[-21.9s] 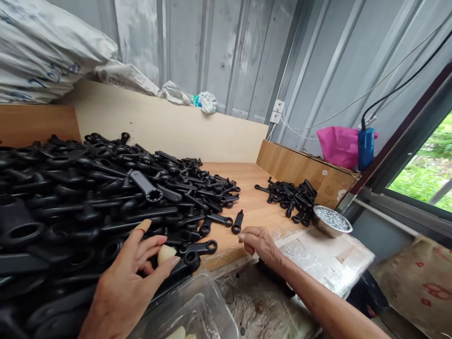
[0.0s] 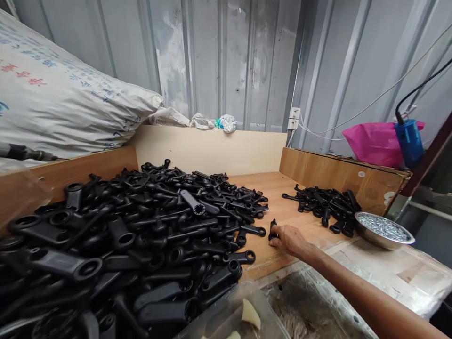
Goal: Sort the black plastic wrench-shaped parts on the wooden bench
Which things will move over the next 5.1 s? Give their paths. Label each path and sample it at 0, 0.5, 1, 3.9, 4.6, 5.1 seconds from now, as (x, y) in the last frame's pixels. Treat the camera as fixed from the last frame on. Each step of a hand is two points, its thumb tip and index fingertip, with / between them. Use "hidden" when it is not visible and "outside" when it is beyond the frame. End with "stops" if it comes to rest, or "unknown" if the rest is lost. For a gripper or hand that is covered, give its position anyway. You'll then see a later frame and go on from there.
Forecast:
black plastic wrench-shaped part: (273, 230) (274, 241) (323, 321) hidden (317, 312) (317, 312)
pale peeled fruit slice: (250, 314) (250, 314) (250, 314) hidden (230, 263) (228, 262)
small black ball knob: hidden hidden hidden hidden (319, 276) (309, 278)
right hand: (274, 242)/(273, 239) (286, 254)/(281, 253) outside outside (324, 284)/(308, 273) (308, 287)/(302, 283)

